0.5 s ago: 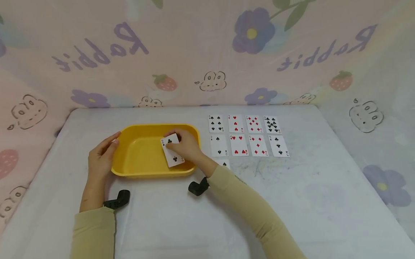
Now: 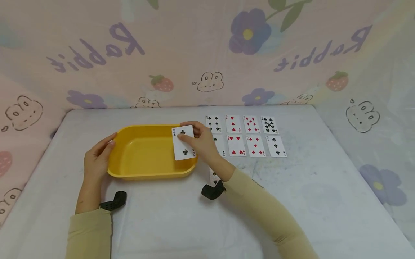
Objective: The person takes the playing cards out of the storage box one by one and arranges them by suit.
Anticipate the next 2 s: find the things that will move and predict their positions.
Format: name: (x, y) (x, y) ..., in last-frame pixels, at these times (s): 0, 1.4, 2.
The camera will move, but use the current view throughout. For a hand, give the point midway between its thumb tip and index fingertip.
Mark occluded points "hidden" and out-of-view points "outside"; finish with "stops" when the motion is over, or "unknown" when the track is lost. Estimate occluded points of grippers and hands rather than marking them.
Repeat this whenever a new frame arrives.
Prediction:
three of clubs playing card: (184, 142) (261, 165) (278, 173)
right hand: (180, 131) (260, 152) (279, 159)

